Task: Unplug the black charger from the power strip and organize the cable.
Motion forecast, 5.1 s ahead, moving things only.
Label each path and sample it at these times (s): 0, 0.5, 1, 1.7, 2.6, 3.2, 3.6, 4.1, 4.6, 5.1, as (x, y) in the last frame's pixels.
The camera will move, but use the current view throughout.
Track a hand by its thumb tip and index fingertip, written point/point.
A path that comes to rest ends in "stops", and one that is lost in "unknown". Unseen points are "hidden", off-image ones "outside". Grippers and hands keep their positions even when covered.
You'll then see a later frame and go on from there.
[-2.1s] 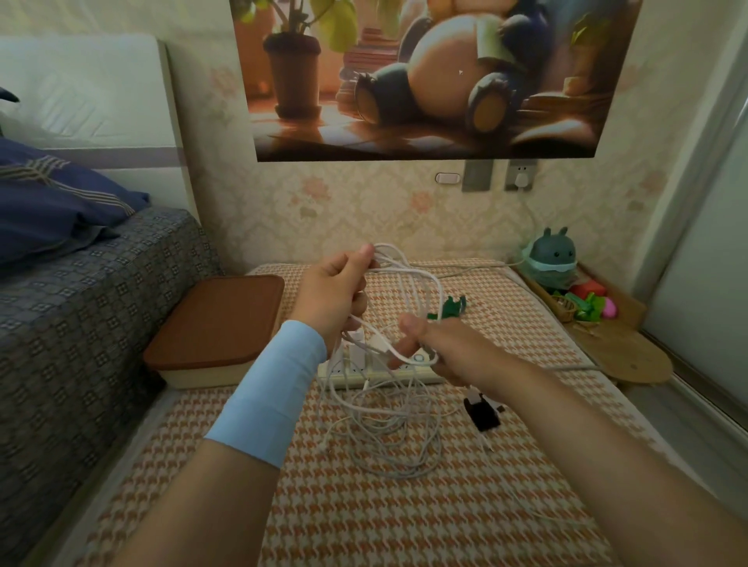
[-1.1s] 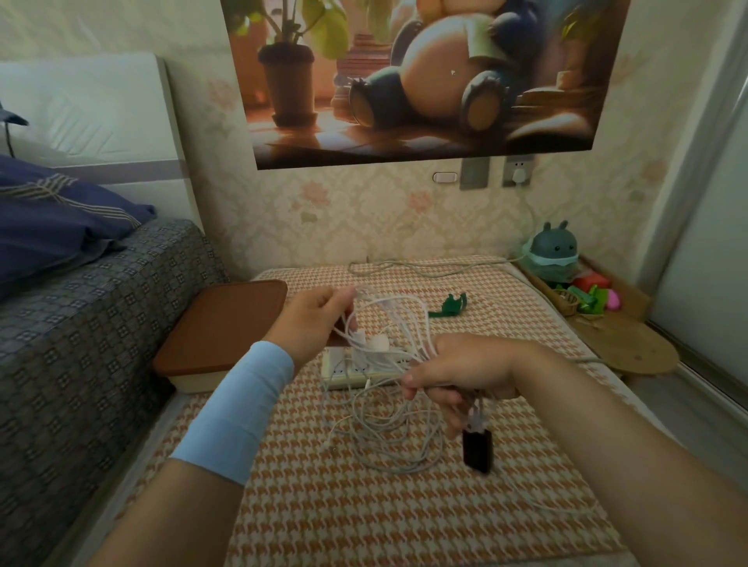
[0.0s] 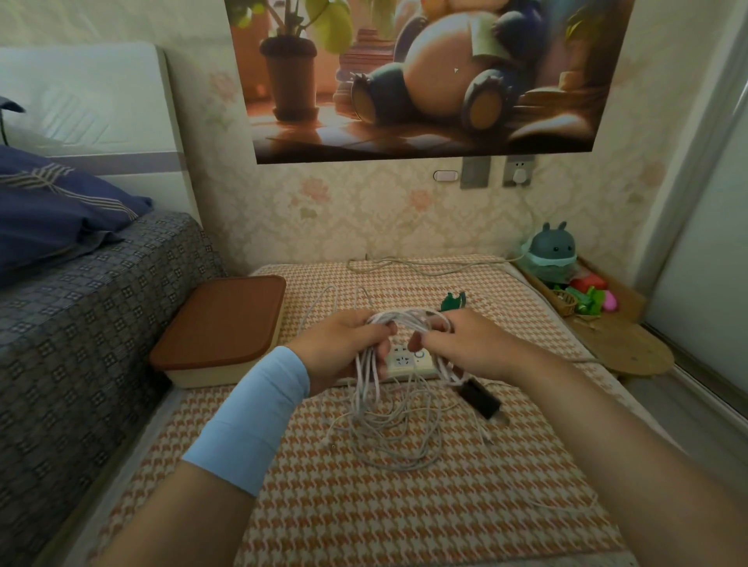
black charger with white cable: (409, 324) (376, 338) (364, 334) (394, 381) (394, 380) (416, 340) (419, 345) (400, 363) (424, 318) (396, 324)
left hand: (393, 331)/(394, 340) (390, 289)/(385, 293) (359, 286)/(355, 290) (412, 357)/(381, 280) (439, 366)/(437, 381) (438, 379)/(442, 366) (435, 395)/(425, 300) (400, 380)/(407, 360) (419, 350)/(402, 377) (394, 300)/(409, 314)
right hand: (413, 340)/(422, 346) (377, 310)/(370, 321) (382, 331)/(374, 334) (368, 303)/(401, 341) (388, 312)/(391, 313) (451, 273)/(478, 316) (430, 294)/(459, 325) (387, 414)/(378, 330) (410, 304)/(438, 337) (384, 285)/(392, 336)

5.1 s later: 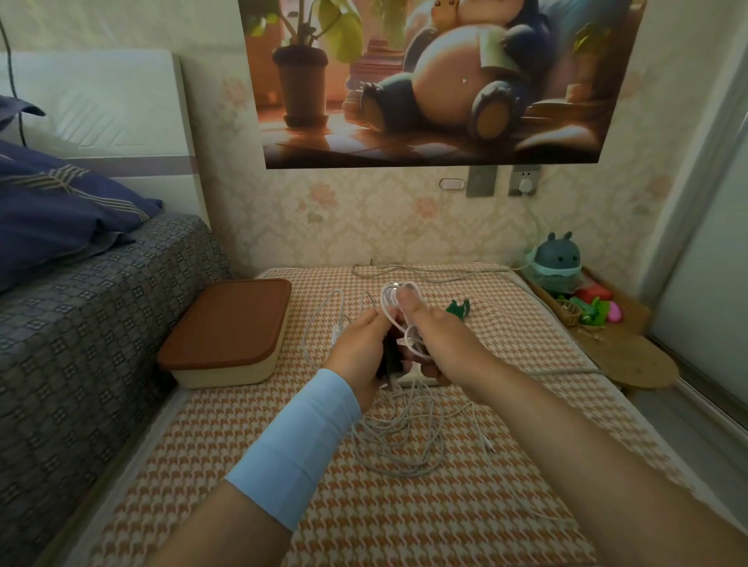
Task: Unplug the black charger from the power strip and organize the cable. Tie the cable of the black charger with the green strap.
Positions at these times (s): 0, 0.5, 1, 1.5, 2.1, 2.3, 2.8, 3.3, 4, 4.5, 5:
black charger with white cable: (401, 331) (416, 340) (425, 387) (396, 369) (387, 338) (377, 331) (395, 320) (404, 345) (419, 346) (422, 279) (420, 284)
left hand: (399, 307)/(414, 321) (391, 369)/(386, 298) (417, 411)/(409, 390) (418, 393)/(415, 408) (395, 285)/(437, 336) (404, 307)/(412, 331) (397, 327)/(398, 329) (412, 347)/(411, 323) (420, 357)/(414, 350) (424, 285)/(416, 289) (419, 291)/(411, 297)
right hand: (391, 292)/(397, 342) (408, 364)/(427, 371) (434, 415)/(434, 401) (407, 393)/(377, 321) (396, 344)/(395, 348) (398, 355)/(379, 355) (421, 281)/(431, 253) (398, 306)/(412, 334) (418, 309)/(422, 330) (470, 275)/(461, 276) (468, 311)/(461, 292)

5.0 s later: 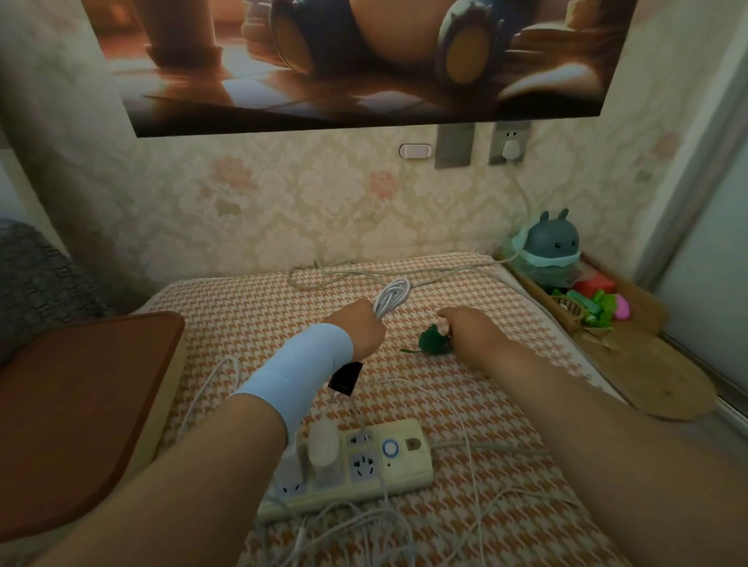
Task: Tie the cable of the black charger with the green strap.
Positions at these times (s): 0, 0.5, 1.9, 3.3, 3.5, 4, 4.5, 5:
black charger with white cable: (380, 311) (410, 318) outside (339, 561) outside (385, 563) outside outside
green strap: (430, 344) (447, 330) (411, 413) outside outside outside outside outside
left hand: (380, 323)/(369, 330) (428, 340)/(422, 322) outside/(399, 509) outside/(370, 548) (293, 504)/outside (337, 547)/outside outside outside
right hand: (451, 339)/(439, 310) (457, 344)/(455, 329) (350, 473)/(367, 463) (323, 519)/outside (306, 534)/outside (413, 512)/(388, 563) (403, 559)/outside (374, 500)/(380, 498)

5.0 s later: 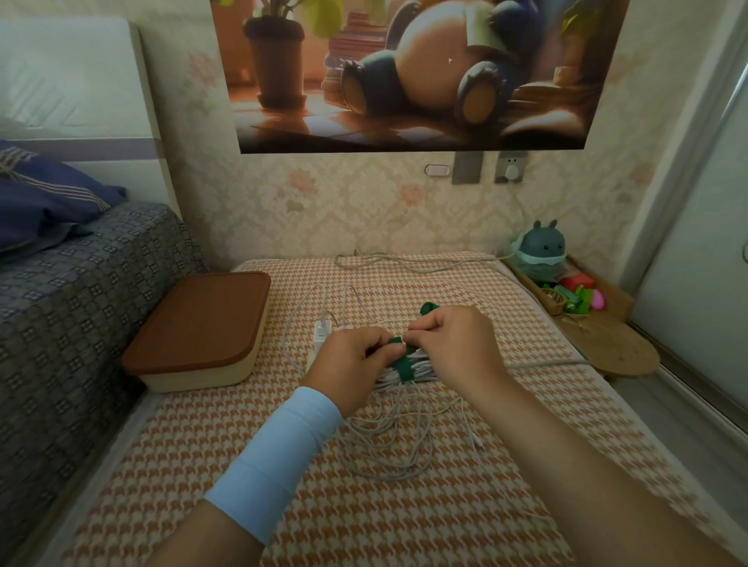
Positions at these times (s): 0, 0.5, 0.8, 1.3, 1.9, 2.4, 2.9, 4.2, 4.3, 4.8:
black charger with white cable: (403, 372) (360, 376) (347, 371) (361, 358) (385, 349) (395, 380) (392, 375) (237, 490) (247, 494) (250, 451)
green strap: (403, 366) (371, 367) (357, 350) (368, 342) (386, 341) (412, 369) (399, 370) (261, 459) (266, 463) (261, 426)
left hand: (399, 344)/(389, 365) (357, 350)/(365, 367) (350, 332)/(351, 355) (354, 316)/(350, 345) (376, 318)/(375, 326) (400, 360)/(405, 359) (396, 357)/(397, 355) (245, 455)/(247, 455) (249, 471)/(253, 462) (268, 470)/(254, 443)
right hand: (404, 329)/(407, 329) (370, 350)/(369, 357) (364, 354)/(367, 360) (370, 357)/(375, 351) (387, 322)/(375, 357) (407, 357)/(399, 361) (404, 363)/(388, 320) (247, 435)/(269, 404) (249, 441)/(270, 406) (267, 427)/(263, 387)

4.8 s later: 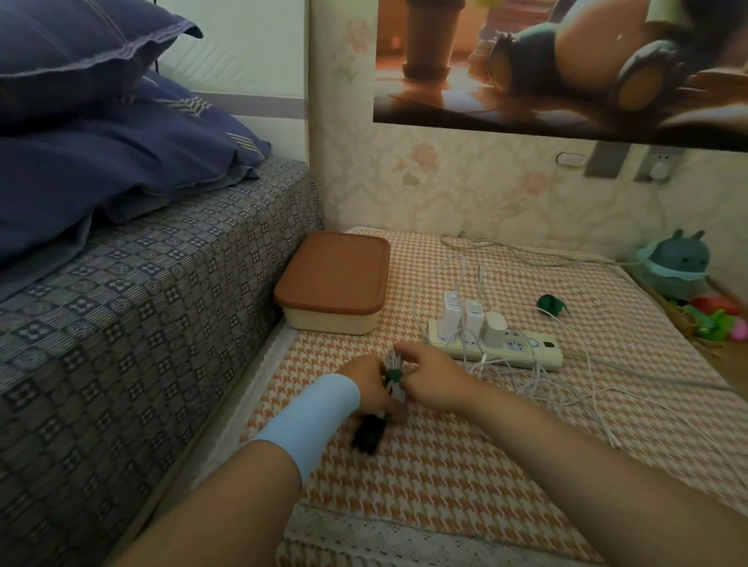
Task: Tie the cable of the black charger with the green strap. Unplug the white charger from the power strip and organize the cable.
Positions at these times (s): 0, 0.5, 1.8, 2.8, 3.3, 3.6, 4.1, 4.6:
black charger with white cable: (388, 394) (339, 382) stops
green strap: (394, 375) (345, 362) stops
white charger with white cable: (494, 329) (494, 329) hidden hidden hidden (546, 292) (582, 318) (566, 337)
left hand: (408, 414)/(388, 388) (345, 380)/(347, 375) (484, 329)/(486, 316) (478, 320)/(489, 297) (477, 317)/(484, 297) (479, 326)/(492, 291) (578, 317)/(550, 301) (530, 325)/(556, 322)
right hand: (406, 376)/(398, 340) (358, 381)/(344, 377) (480, 326)/(478, 299) (479, 319)/(482, 297) (481, 319)/(486, 305) (534, 288)/(534, 278) (552, 316)/(574, 271) (551, 369)/(549, 308)

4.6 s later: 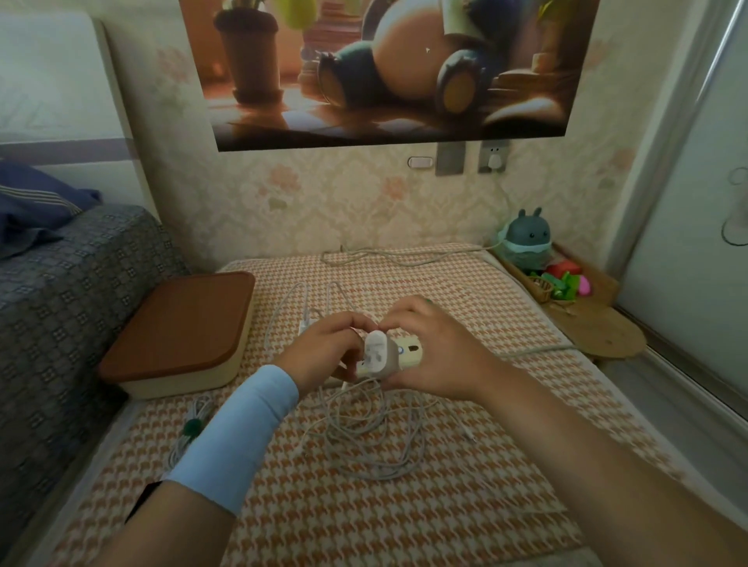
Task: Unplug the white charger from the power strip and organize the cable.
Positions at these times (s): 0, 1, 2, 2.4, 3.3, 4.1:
white charger with white cable: (379, 354) (319, 316) (414, 409) (454, 414) (411, 471) (411, 474)
left hand: (355, 346)/(376, 338) (321, 299)/(338, 299) (414, 368)/(415, 377) (420, 366)/(406, 368) (316, 311)/(324, 319) (268, 277)/(273, 305)
right hand: (377, 387)/(372, 324) (451, 312)/(455, 335) (396, 340)/(402, 363) (409, 335)/(396, 357) (424, 329)/(439, 341) (464, 274)/(460, 313)

